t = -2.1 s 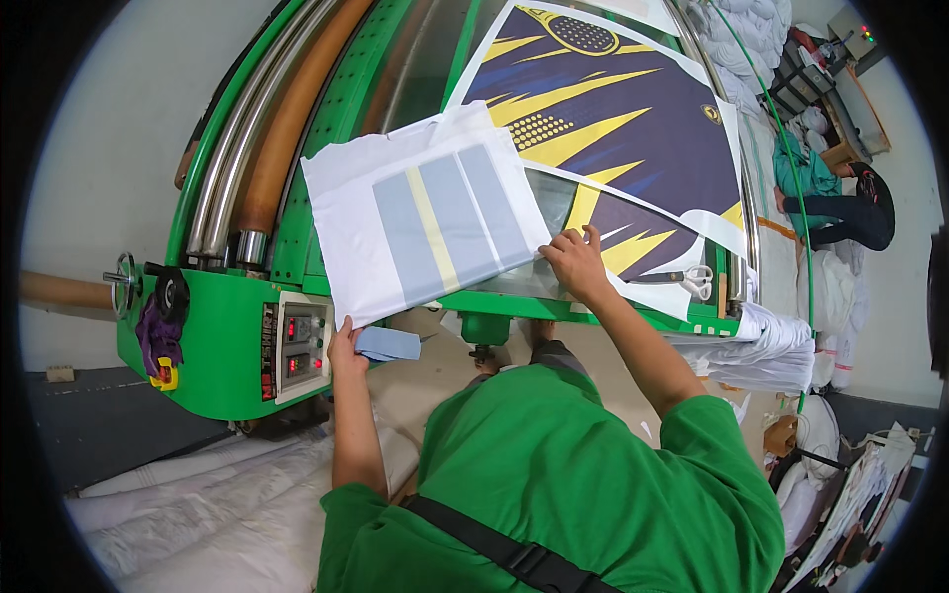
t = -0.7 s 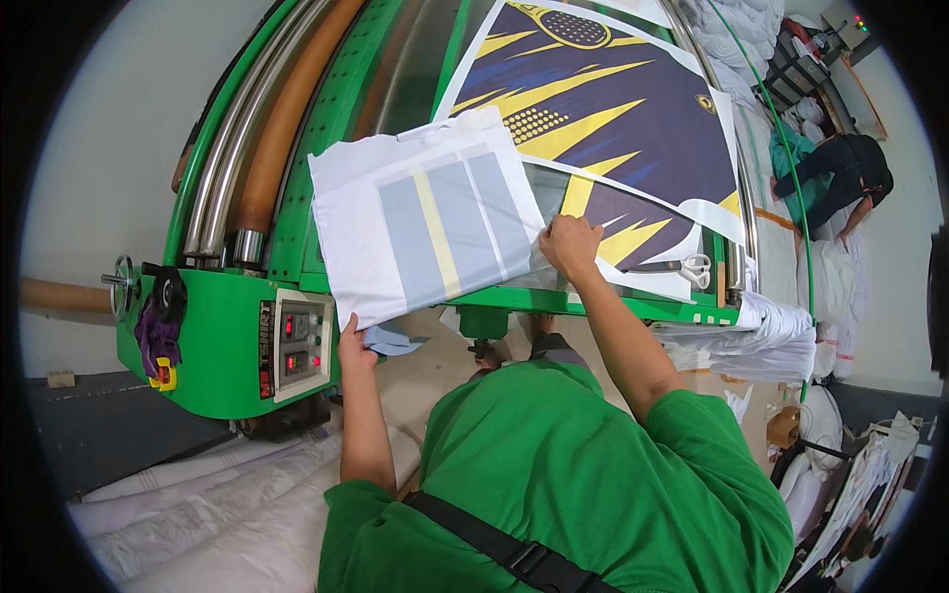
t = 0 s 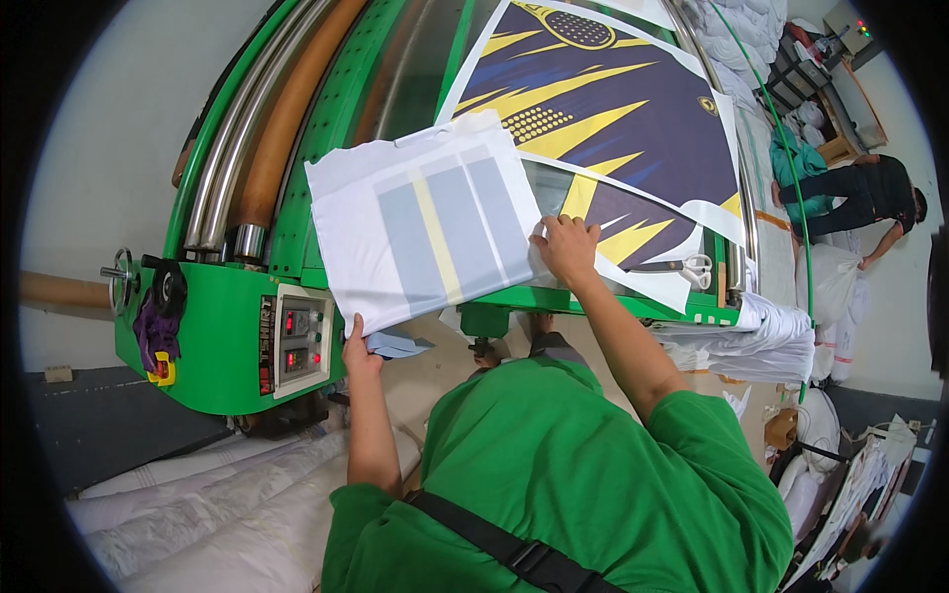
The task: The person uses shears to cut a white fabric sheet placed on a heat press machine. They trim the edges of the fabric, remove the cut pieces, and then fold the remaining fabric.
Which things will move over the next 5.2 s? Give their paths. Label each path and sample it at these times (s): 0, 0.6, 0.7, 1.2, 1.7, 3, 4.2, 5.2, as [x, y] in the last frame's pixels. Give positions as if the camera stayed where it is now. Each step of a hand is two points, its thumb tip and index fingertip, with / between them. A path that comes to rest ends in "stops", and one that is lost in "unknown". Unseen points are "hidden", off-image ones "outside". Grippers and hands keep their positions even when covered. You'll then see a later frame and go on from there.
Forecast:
white-handled shears: [679, 268] [679, 268] [679, 268] [679, 268] [679, 268] [667, 266] [716, 411] [533, 343]
small blue fabric scrap: [394, 345] [389, 346] [391, 347] [390, 350] [394, 348] [449, 372] [591, 403] [591, 403]
left hand: [357, 315]/[362, 314] [356, 322]/[359, 322] [355, 321]/[358, 322] [361, 321]/[365, 319] [360, 319]/[363, 318] [515, 382]/[509, 364] [597, 422]/[607, 421] [490, 325]/[478, 265]
right hand: [536, 239]/[547, 228] [535, 242]/[544, 231] [537, 243]/[543, 232] [544, 255]/[558, 245] [546, 254]/[557, 250] [696, 273]/[682, 255] [672, 458]/[688, 402] [530, 378]/[537, 342]

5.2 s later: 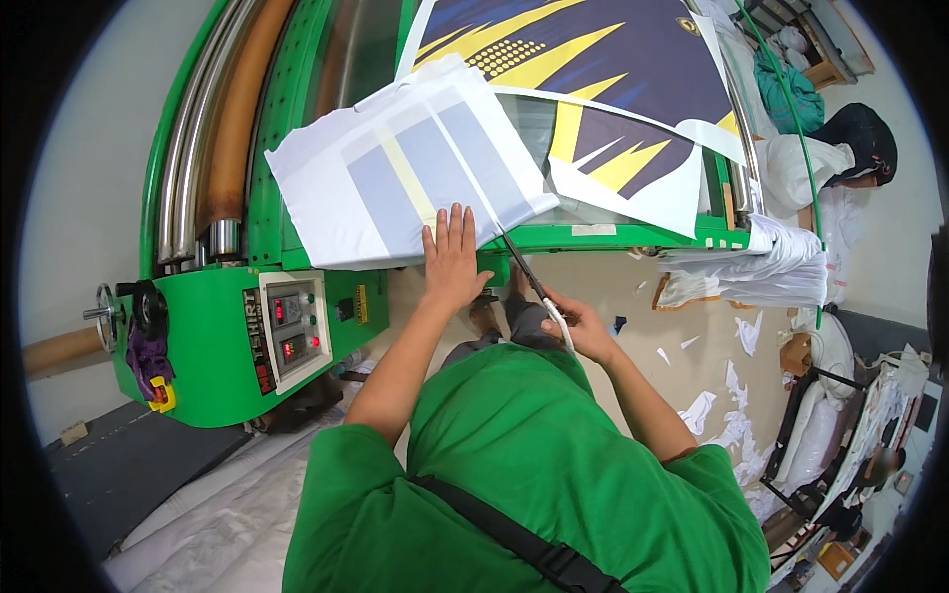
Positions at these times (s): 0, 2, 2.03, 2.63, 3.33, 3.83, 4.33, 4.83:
white-handled shears: [537, 288] [522, 266] [522, 264] [511, 243] [502, 225] [491, 207] [484, 193] [480, 186]
right hand: [539, 326]/[542, 286] [521, 301]/[533, 270] [521, 300]/[533, 269] [509, 272]/[521, 247] [499, 255]/[513, 228] [488, 230]/[503, 211] [483, 214]/[499, 199] [478, 209]/[494, 191]

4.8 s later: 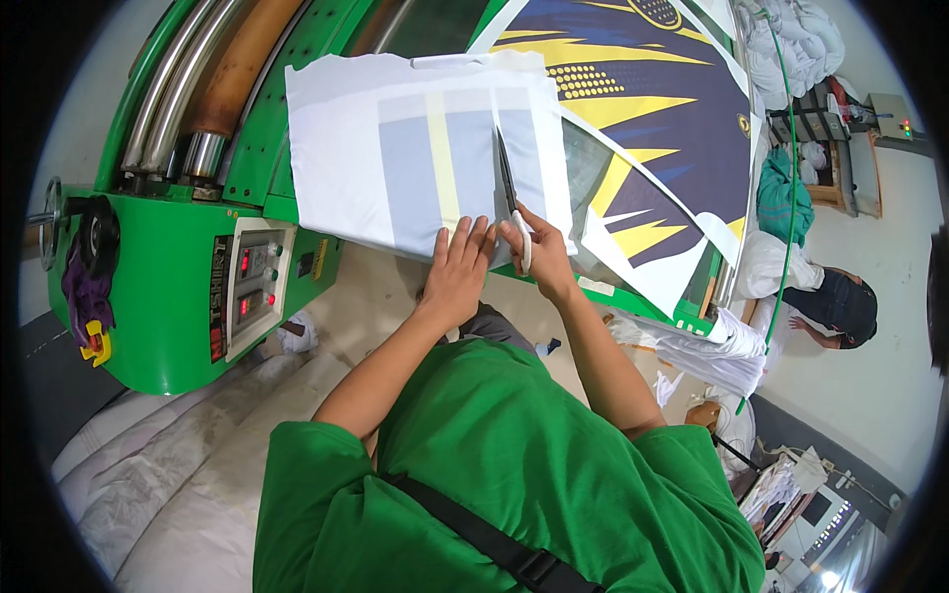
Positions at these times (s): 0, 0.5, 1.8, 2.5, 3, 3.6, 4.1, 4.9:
white-handled shears: [513, 205] [510, 190] [505, 152] [514, 174] [501, 165] [496, 154] [501, 148] [497, 138]
left hand: [471, 277]/[488, 231] [470, 278]/[486, 234] [473, 279]/[489, 234] [450, 216]/[421, 168] [452, 230]/[419, 182] [453, 232]/[420, 183] unknown
right hand: [501, 226]/[514, 207] [498, 209]/[510, 192] [492, 167]/[504, 157] [518, 189]/[505, 190] [495, 181]/[504, 171] [480, 173]/[500, 161] [490, 162]/[501, 156] [487, 157]/[500, 149]

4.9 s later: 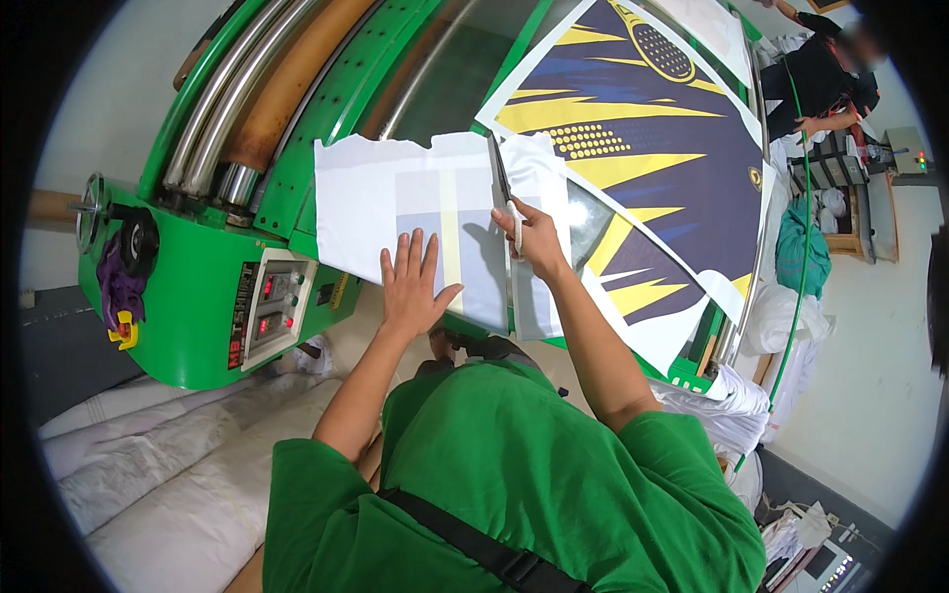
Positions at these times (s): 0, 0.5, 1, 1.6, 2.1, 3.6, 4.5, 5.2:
white fabric sheet with grey and yellow stripes: hidden [407, 219] [440, 241] [555, 435] [601, 524] stops
white-handled shears: [506, 196] [531, 207] [531, 322] [565, 525] [559, 574] [612, 497] [610, 506] hidden
narrow white and grey fabric strip: [538, 222] [539, 233] [525, 318] [529, 530] [537, 563] [505, 371] [620, 467] [461, 485]
right hand: [493, 215]/[509, 205] [524, 254]/[549, 223] [519, 368]/[537, 336] [529, 544]/[552, 520] [535, 578]/[549, 569] [593, 499]/[597, 494] [604, 510]/[598, 508] [555, 437]/[555, 433]

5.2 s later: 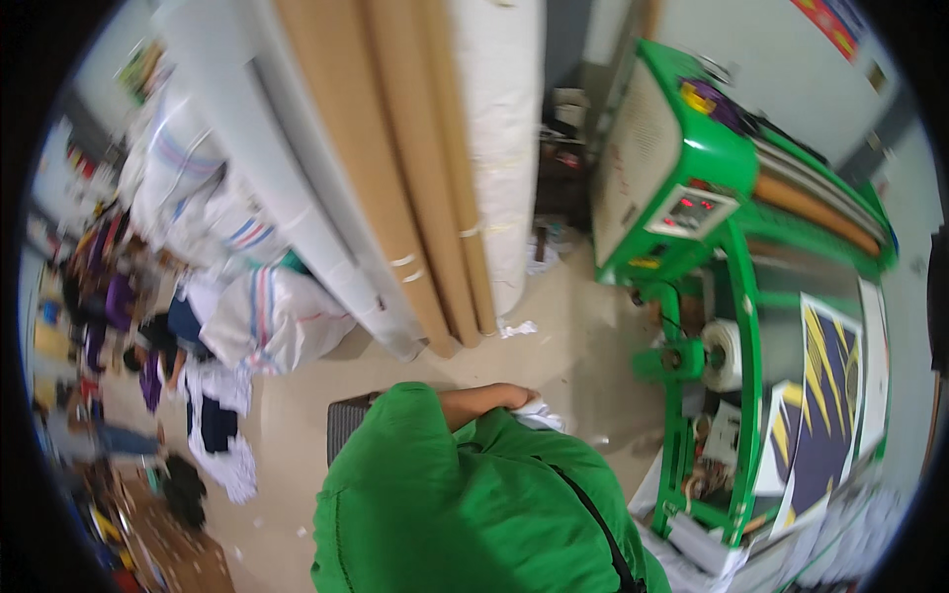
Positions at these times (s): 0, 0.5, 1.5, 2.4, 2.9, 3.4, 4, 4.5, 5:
white-handled shears: hidden hidden hidden [549, 365] [656, 410] [730, 466] [751, 514] [757, 513] [750, 518]
narrow white and grey fabric strip: [538, 414] [438, 417] [218, 338] hidden hidden hidden hidden hidden hidden
large navy and yellow jersey print sheet: [824, 408] [824, 408] [824, 408] [824, 408] [824, 408] [824, 408] [824, 408] [804, 424] [791, 416]
left hand: [539, 417]/[543, 417] [441, 410]/[434, 404] [231, 350]/[220, 382] [384, 393]/[378, 390] [516, 337]/[516, 324] [642, 368]/[643, 363] [766, 361]/[762, 360] [794, 371]/[800, 357] [769, 311]/[762, 281]
right hand: [604, 487]/[598, 488] [597, 389]/[596, 395] [549, 346]/[558, 354] [546, 379]/[557, 381] [621, 432]/[641, 419] [682, 468]/[704, 475] [717, 517]/[728, 527] [718, 516]/[733, 520] [722, 521]/[737, 524]

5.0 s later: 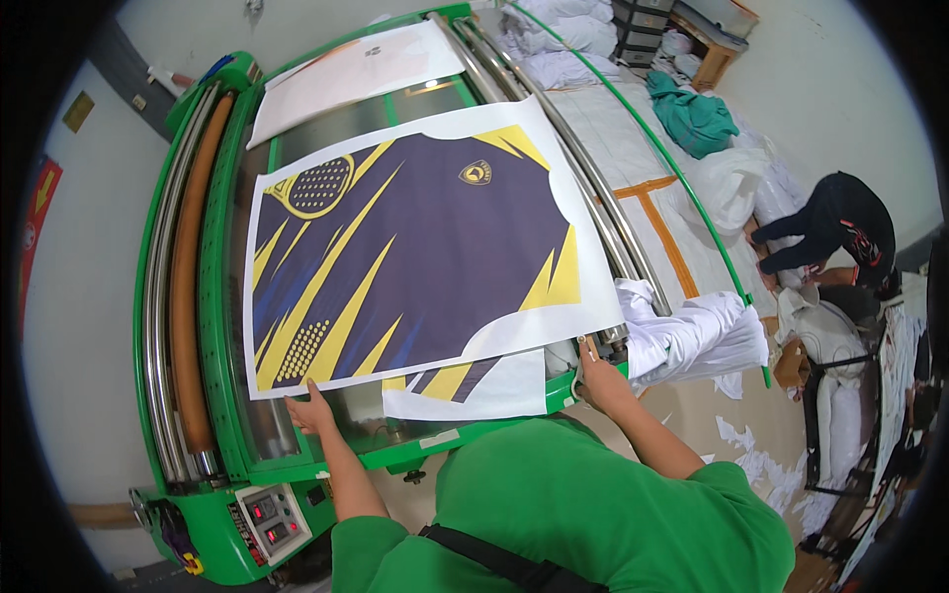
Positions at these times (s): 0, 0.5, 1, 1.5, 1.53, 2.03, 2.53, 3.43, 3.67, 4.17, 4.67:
large navy and yellow jersey print sheet: [423, 252] [399, 253] [367, 230] [364, 261] [367, 263] [365, 280] [387, 285] [466, 262] [488, 262] [432, 257] [440, 259]
plain white cloth piece: [712, 335] [712, 335] [712, 335] [712, 335] [712, 335] [712, 335] [712, 335] [712, 335] [721, 336] [747, 313] [747, 315]
left hand: [310, 379]/[285, 394] [287, 361]/[293, 370] [212, 255]/[219, 256] [286, 383]/[288, 372] [288, 387]/[290, 376] [281, 396]/[284, 391] [275, 406]/[283, 402] [418, 378]/[371, 376] [464, 374]/[428, 353] [463, 363]/[432, 333] [489, 363]/[440, 329]
right hand: [585, 383]/[586, 343] [597, 339]/[610, 344] [626, 202]/[627, 217] [618, 311]/[621, 325] [621, 313]/[623, 327] [607, 317]/[611, 324] [609, 333]/[618, 334] [686, 344]/[695, 349] [694, 340]/[701, 340] [766, 299]/[781, 286] [780, 286]/[775, 285]

